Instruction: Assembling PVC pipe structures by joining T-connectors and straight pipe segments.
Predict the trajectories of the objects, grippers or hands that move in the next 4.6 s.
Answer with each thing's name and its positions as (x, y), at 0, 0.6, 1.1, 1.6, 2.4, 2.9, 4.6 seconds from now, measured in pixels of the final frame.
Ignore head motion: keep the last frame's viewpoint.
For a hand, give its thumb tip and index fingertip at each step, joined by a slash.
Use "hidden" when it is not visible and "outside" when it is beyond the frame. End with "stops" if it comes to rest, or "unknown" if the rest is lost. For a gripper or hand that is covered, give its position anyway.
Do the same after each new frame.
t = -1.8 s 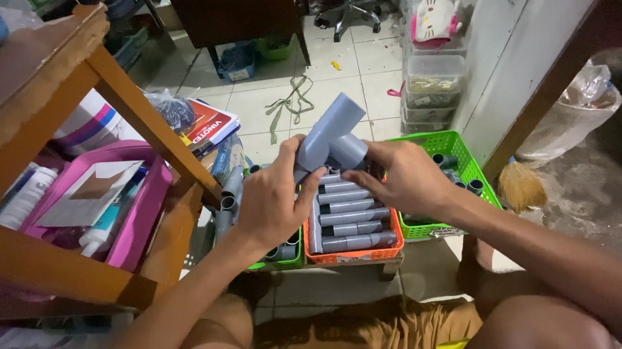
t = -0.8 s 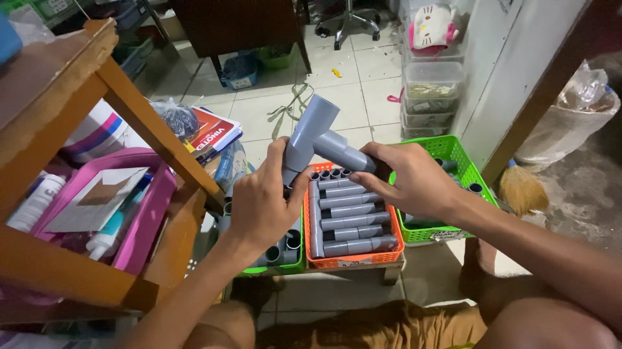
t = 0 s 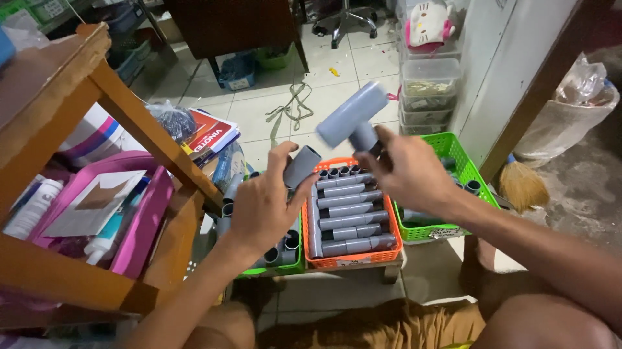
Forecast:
gray PVC T-connector: (353, 116) (341, 176) (345, 167) (340, 160) (336, 161) (344, 179) (490, 73)
short gray PVC pipe segment: (301, 167) (295, 157) (302, 170) (303, 174) (297, 175) (296, 177) (506, 17)
short gray PVC pipe segment: (373, 148) (366, 203) (375, 197) (370, 188) (367, 185) hidden (533, 106)
left hand: (315, 180)/(296, 150) (302, 171)/(300, 142) (313, 186)/(311, 160) (316, 186)/(308, 156) (315, 179)/(304, 158) (313, 189)/(304, 152) unknown
right hand: (361, 163)/(367, 153) (372, 184)/(330, 205) (385, 171)/(347, 211) (382, 165)/(347, 210) (374, 160)/(352, 213) (373, 155)/(352, 183) (544, 88)/(521, 87)

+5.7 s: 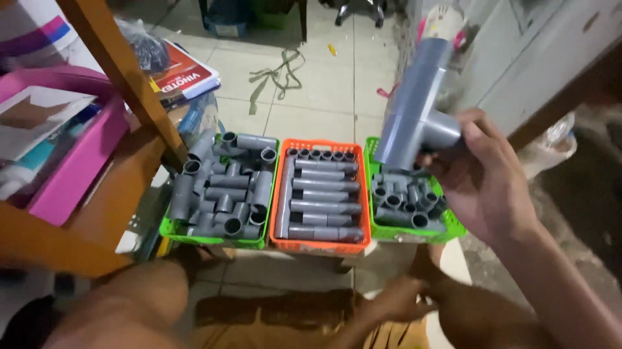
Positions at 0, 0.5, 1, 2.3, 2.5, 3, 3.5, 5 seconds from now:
gray PVC T-connector: (413, 116) (300, 207) (314, 212) (318, 194) (323, 193) (334, 163) (329, 167) (325, 181)
short gray PVC pipe segment: (433, 53) (278, 172) (288, 187) (283, 203) (292, 204) (269, 188) (284, 198) (300, 199)
short gray PVC pipe segment: (460, 137) (339, 191) (347, 194) (358, 184) (362, 186) (369, 204) (362, 205) (358, 188)
left hand: (437, 301)/(438, 297) (330, 268)/(268, 174) (313, 220)/(281, 174) (293, 207)/(301, 211) (300, 208)/(308, 211) (261, 199)/(268, 195) (287, 209)/(287, 193) (294, 201)/(307, 201)
right hand: (464, 133)/(458, 139) (337, 186)/(328, 185) (344, 187)/(334, 188) (368, 200)/(355, 171) (368, 200)/(343, 171) (361, 199)/(338, 205) (364, 188)/(350, 218) (351, 202)/(333, 166)

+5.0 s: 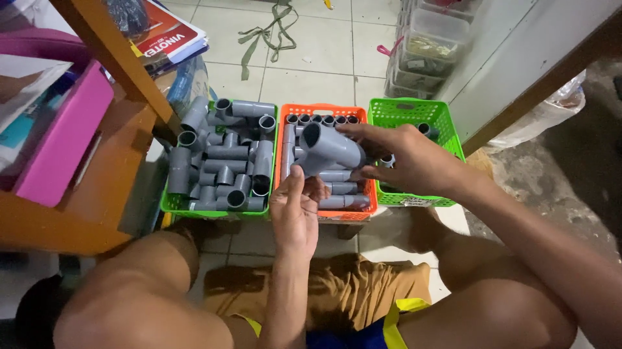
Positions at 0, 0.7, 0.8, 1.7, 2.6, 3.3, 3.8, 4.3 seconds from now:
gray PVC T-connector: (330, 149) (331, 161) (330, 162) (311, 131) (378, 68) (332, 140) (324, 151) (340, 126)
short gray PVC pipe segment: (304, 170) (281, 163) (283, 165) (301, 179) (291, 155) (300, 171) (288, 166) (283, 160)
short gray PVC pipe segment: (366, 155) (371, 153) (372, 153) (364, 135) (406, 116) (365, 168) (373, 124) (384, 116)
left hand: (297, 171)/(311, 171) (278, 173)/(290, 175) (285, 173)/(296, 179) (301, 175)/(317, 175) (289, 172)/(300, 166) (306, 175)/(319, 168) (290, 170)/(306, 177) (277, 168)/(295, 176)
right hand: (360, 170)/(339, 132) (372, 168)/(358, 143) (372, 168)/(359, 145) (367, 150)/(360, 124) (419, 96)/(387, 110) (367, 157)/(360, 187) (380, 139)/(375, 107) (389, 134)/(380, 106)

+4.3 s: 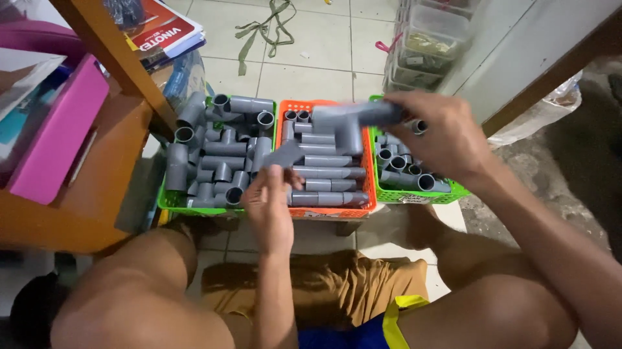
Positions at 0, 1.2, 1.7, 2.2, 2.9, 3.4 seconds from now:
gray PVC T-connector: (341, 123) (327, 140) (324, 155) (326, 156) (336, 154) (331, 156)
short gray PVC pipe segment: (284, 157) (301, 165) (301, 171) (298, 166) (294, 159) (290, 174)
short gray PVC pipe segment: (386, 112) (357, 164) (365, 121) (370, 150) (375, 149) (371, 140)
left hand: (278, 165)/(296, 173) (303, 171)/(318, 175) (289, 168)/(307, 167) (305, 171)/(317, 175) (293, 165)/(305, 176) (304, 170)/(301, 159)
right hand: (390, 131)/(382, 103) (353, 181)/(370, 163) (372, 137)/(365, 115) (369, 161)/(358, 139) (380, 155)/(375, 142) (375, 149)/(372, 133)

